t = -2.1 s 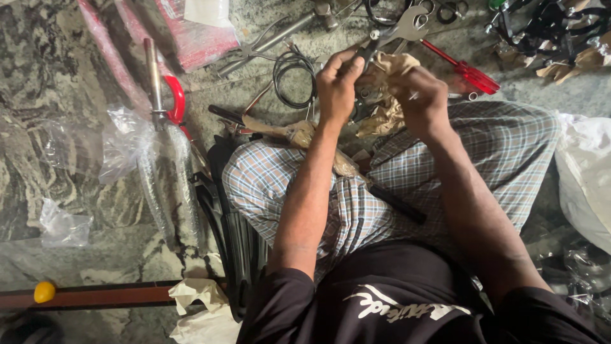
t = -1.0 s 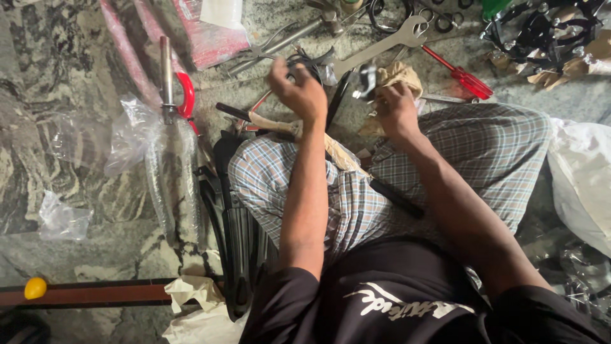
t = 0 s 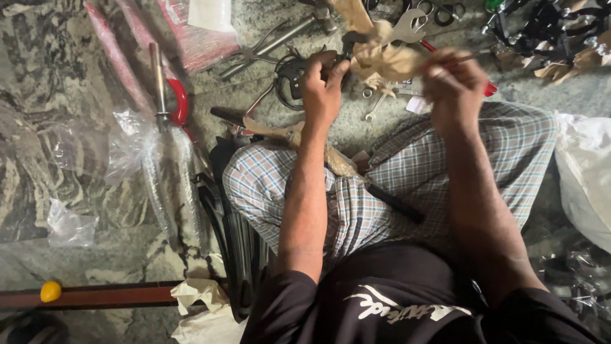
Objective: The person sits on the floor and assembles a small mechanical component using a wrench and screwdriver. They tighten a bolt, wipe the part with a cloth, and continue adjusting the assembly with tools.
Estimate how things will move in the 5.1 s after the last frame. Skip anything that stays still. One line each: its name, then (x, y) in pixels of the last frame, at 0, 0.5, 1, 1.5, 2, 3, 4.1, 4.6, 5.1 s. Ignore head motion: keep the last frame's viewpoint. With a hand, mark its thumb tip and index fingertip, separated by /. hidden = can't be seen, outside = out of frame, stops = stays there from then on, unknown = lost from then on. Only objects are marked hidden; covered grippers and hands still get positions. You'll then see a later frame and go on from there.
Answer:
black brake lever: (346, 53) (311, 62) (366, 55) (370, 52) (350, 57) (368, 55) (373, 49) (358, 39) (357, 45)
crumpled brown wrapping paper: (382, 57) (386, 62) (376, 79) (374, 80) (368, 84) (372, 86) (374, 79) (370, 71) (369, 68)
small red-handled screwdriver: (447, 65) (431, 72) (415, 78) (411, 83) (413, 82) (418, 80) (396, 77) (389, 71) (391, 81)
left hand: (344, 64)/(336, 56) (314, 75)/(305, 77) (351, 65)/(352, 63) (355, 67)/(352, 62) (336, 63)/(334, 63) (346, 65)/(352, 73) (354, 66)/(355, 62) (341, 59)/(341, 54) (342, 58)/(342, 59)
right hand: (438, 66)/(437, 60) (431, 98)/(422, 94) (400, 83)/(398, 76) (399, 85)/(397, 78) (398, 107)/(390, 107) (410, 87)/(403, 85) (393, 89)/(386, 78) (398, 78)/(374, 88) (392, 87)/(387, 81)

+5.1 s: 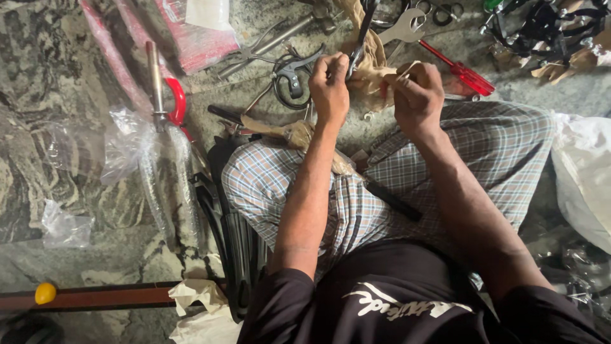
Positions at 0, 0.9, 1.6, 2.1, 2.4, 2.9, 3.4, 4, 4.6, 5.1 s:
black brake lever: (295, 69) (295, 69) (295, 69) (295, 69) (295, 69) (295, 69) (295, 69) (291, 64) (472, 91) (505, 103)
black brake lever: (359, 46) (348, 46) (330, 50) (341, 52) (382, 93) (416, 87) (387, 91) (356, 96) hidden hidden
crumpled brown wrapping paper: (372, 69) (377, 67) (381, 61) (379, 50) stops
paper-wrapped black bicycle handlebar: (311, 141) (311, 141) (311, 141) (311, 141) (311, 141) (314, 145) (302, 117) (257, 107) (288, 117) (304, 125)
small red-handled screwdriver: (393, 81) (372, 90) (401, 100) (424, 108) hidden hidden hidden hidden hidden hidden
left hand: (344, 58)/(344, 59) (334, 59)/(332, 57) (321, 59)/(315, 55) (347, 68)/(335, 55) (390, 98)/(383, 81) (387, 207)/(382, 184) (377, 159)/(383, 149) (390, 147)/(386, 132) (407, 118)/(403, 112) (396, 101)/(389, 102)
right hand: (394, 88)/(389, 81) (368, 131)/(369, 124) (428, 90)/(423, 91) (457, 63)/(461, 68) (400, 76)/(388, 80) (416, 66)/(397, 74) (390, 73)/(390, 66) (297, 67)/(298, 68) (465, 98)/(467, 62) (471, 97)/(477, 107)

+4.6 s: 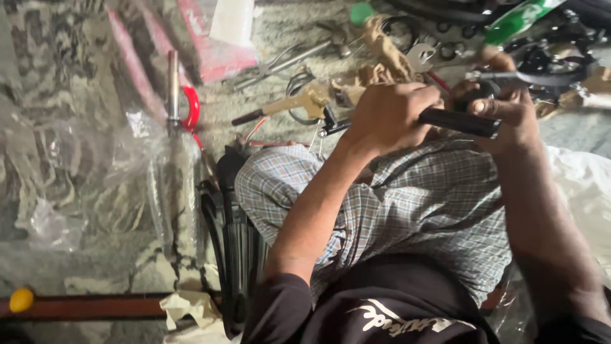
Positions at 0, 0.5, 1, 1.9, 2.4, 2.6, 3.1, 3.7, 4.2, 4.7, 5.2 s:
black brake lever: (496, 84) (530, 87) (512, 63) (504, 83) (505, 111) (510, 52) (474, 104) (435, 83) (389, 76) (392, 73) (409, 60)
paper-wrapped black bicycle handlebar: (339, 96) (348, 101) (341, 100) (333, 92) (331, 99) (330, 91) (320, 85) (321, 102) (326, 109) (325, 100) (327, 98)
left hand: (429, 115)/(426, 108) (420, 100)/(414, 101) (426, 97)/(414, 100) (441, 86)/(411, 96) (436, 84)/(406, 105) (434, 80)/(403, 102) (418, 88)/(400, 93) (373, 97)/(355, 105) (376, 106)/(375, 87) (383, 95)/(381, 87) (372, 81)/(359, 89)
right hand: (482, 97)/(483, 69) (491, 93)/(494, 103) (469, 91)/(464, 103) (462, 114)/(458, 106) (459, 126)/(460, 113) (477, 118)/(472, 96) (434, 107)/(435, 102) (398, 118)/(428, 128) (360, 93)/(385, 114) (372, 104)/(385, 102) (464, 82)/(440, 88)

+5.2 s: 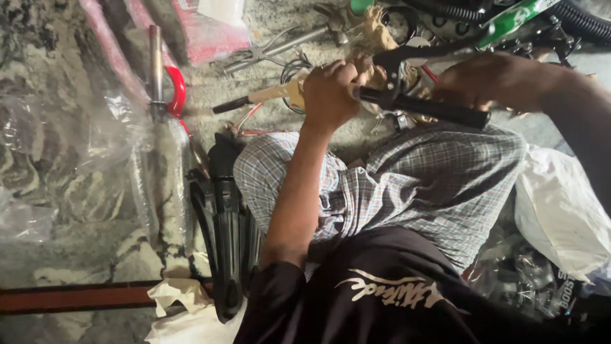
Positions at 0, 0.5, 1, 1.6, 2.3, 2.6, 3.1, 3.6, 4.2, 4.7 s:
black brake lever: (406, 59) (442, 40) (330, 34) (274, 62) (277, 59) (288, 61) (304, 69) (320, 63) (346, 64) (334, 71)
black brake lever: hidden hidden (409, 106) (409, 106) (409, 106) (410, 104) (433, 100) (567, 120) outside (594, 118)
paper-wrapped black bicycle handlebar: (320, 92) (350, 90) (322, 119) (305, 128) (310, 127) (327, 119) (332, 134) (382, 92) (395, 102) (391, 104)
left hand: (364, 77)/(351, 85) (410, 57)/(399, 49) (343, 59)/(327, 65) (302, 90)/(285, 90) (300, 72)/(300, 79) (326, 144)/(334, 134) (401, 218)/(379, 214) (471, 114)/(467, 103) (496, 128)/(471, 130) (484, 129)/(463, 127)
right hand: (453, 85)/(429, 89) (414, 133)/(407, 137) (376, 190)/(368, 177) (413, 119)/(404, 114) (429, 102)/(426, 99) (415, 107)/(414, 106) (419, 109)/(424, 102) (540, 135)/(542, 116) (583, 155)/(571, 147) (528, 142)/(521, 125)

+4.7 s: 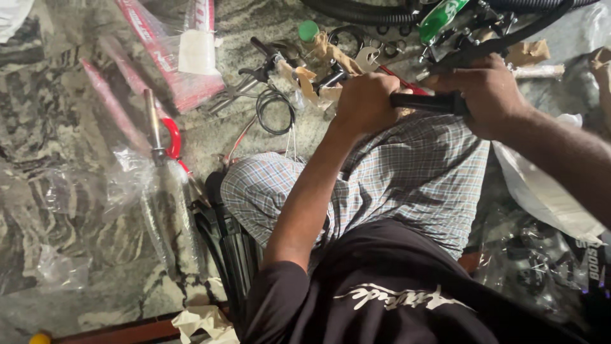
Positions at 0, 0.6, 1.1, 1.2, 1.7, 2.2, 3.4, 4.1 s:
black brake lever: (256, 75) (240, 55) (227, 65) (222, 65) (213, 64) (216, 75) (219, 86) hidden
black brake lever: (473, 59) (444, 65) (440, 81) (439, 70) (411, 93) (385, 88) (363, 100) (365, 143)
paper-wrapped black bicycle handlebar: (320, 92) (306, 92) (297, 99) (296, 103) (287, 101) (289, 108) (284, 109) (286, 89)
left hand: (407, 95)/(391, 97) (401, 94)/(381, 102) (395, 104)/(380, 103) (390, 105)/(381, 99) (366, 108)/(350, 105) (347, 108)/(343, 104) (331, 105)/(323, 107) (334, 95)/(330, 91)
right hand: (448, 96)/(435, 83) (419, 101)/(417, 108) (417, 103)/(410, 100) (419, 108)/(413, 101) (388, 122)/(386, 107) (363, 111)/(375, 117) (336, 117)/(356, 113) (383, 148)/(379, 130)

